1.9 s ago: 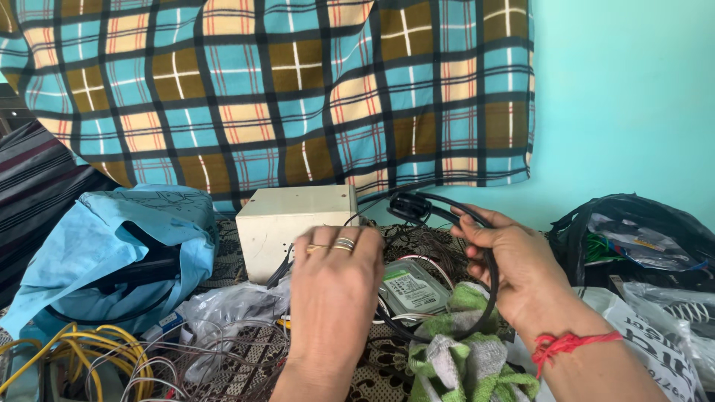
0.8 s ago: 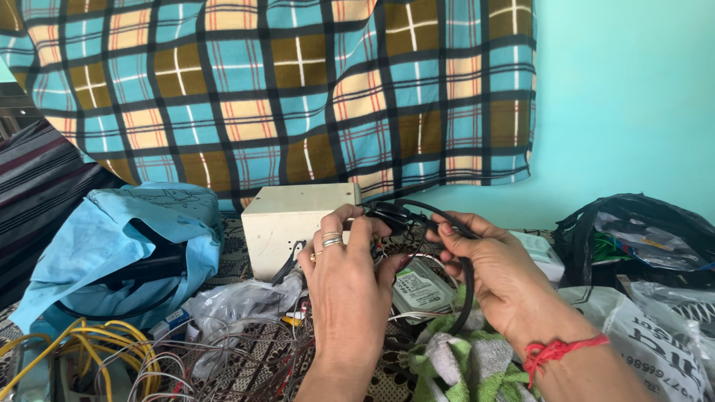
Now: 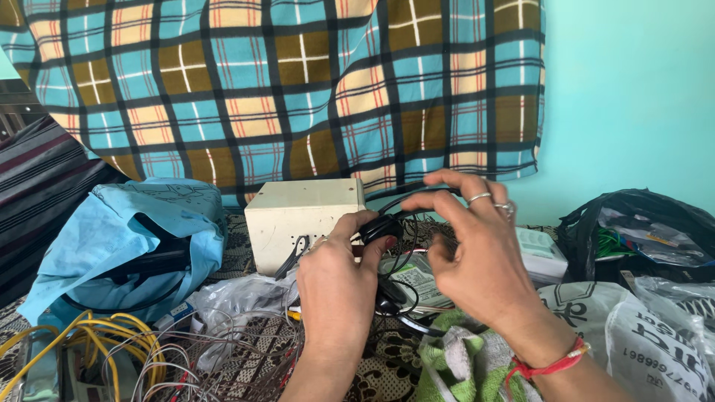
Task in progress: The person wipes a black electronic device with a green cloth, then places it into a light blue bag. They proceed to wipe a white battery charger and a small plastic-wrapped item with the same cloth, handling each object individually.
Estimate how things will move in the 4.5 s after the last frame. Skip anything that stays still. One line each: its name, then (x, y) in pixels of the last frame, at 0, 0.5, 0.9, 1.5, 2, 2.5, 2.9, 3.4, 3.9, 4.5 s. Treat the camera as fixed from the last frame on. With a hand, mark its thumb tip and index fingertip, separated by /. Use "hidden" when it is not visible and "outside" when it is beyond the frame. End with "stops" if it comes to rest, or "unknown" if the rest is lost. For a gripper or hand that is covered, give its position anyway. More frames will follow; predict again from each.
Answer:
black wired headset: (404, 255) (436, 275) (454, 273) (423, 228) (426, 270) (449, 253) (448, 257) (459, 237) (454, 249) (435, 276)
left hand: (384, 239)/(367, 212) (367, 216)/(338, 203) (427, 303)/(400, 243) (398, 252)/(383, 228) (350, 243)/(347, 240) (308, 255)/(316, 232) (344, 226)/(373, 246) (415, 273)/(412, 265) (380, 265)/(396, 267) (300, 247)/(295, 248)
right hand: (439, 241)/(410, 210) (464, 222)/(448, 212) (476, 228)/(467, 214) (391, 255)/(423, 264) (442, 239)/(436, 237) (493, 187)/(472, 202) (493, 187)/(471, 208) (517, 194)/(493, 209) (495, 202)/(476, 221) (468, 210)/(451, 234)

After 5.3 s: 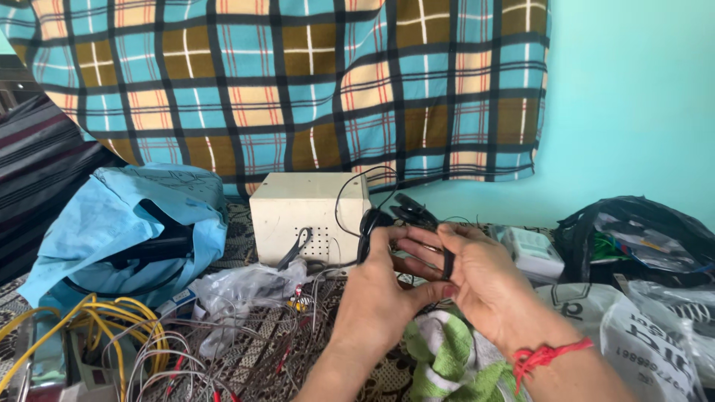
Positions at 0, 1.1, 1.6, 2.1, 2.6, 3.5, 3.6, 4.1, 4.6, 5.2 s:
black wired headset: (402, 229) (437, 244) (455, 259) (460, 255) (465, 243) (373, 228) (363, 235) (388, 229) (401, 233) (412, 238)
green and white striped cloth: (456, 357) (464, 342) (470, 342) (476, 337) (477, 326) (392, 326) (392, 342) (440, 341) (456, 350) (459, 356)
left hand: (449, 292)/(405, 231) (411, 256)/(419, 264) (429, 265)/(433, 288) (449, 275)/(447, 241) (453, 271)/(449, 238) (368, 226)/(348, 228) (359, 222)/(338, 225) (386, 210)/(411, 219) (400, 201)/(430, 212) (418, 207)/(442, 212)
right hand: (445, 222)/(431, 228) (487, 251)/(486, 244) (496, 236)/(478, 229) (502, 227)/(475, 233) (512, 215)/(456, 201) (399, 299)/(398, 260) (395, 302)/(382, 275) (433, 282)/(414, 291) (450, 294)/(433, 302) (444, 313)/(430, 295)

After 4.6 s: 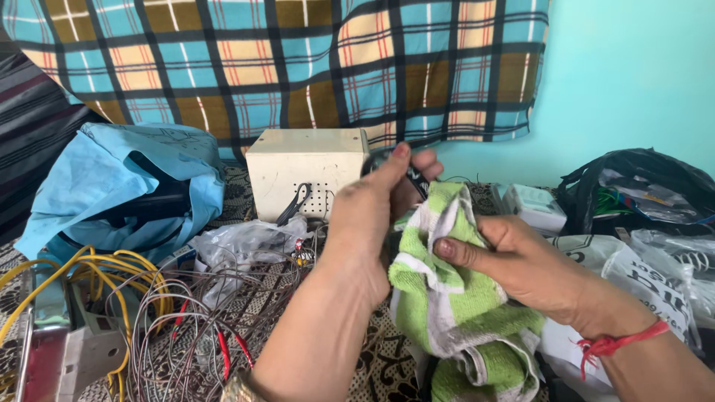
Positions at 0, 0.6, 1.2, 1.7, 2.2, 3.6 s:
black wired headset: (400, 188) (411, 192) (450, 208) (440, 208) (424, 210) (446, 163)
green and white striped cloth: (458, 290) (460, 296) (486, 271) (493, 254) (527, 253) (469, 288)
left hand: (401, 152)/(430, 164) (418, 157)/(442, 164) (448, 263)/(461, 203) (427, 235)/(431, 223) (416, 225)/(422, 204) (397, 187)/(400, 159)
right hand: (449, 247)/(432, 256) (443, 265)/(429, 250) (494, 189)/(473, 206) (568, 179)/(516, 179) (642, 189)/(619, 173) (504, 219)/(524, 187)

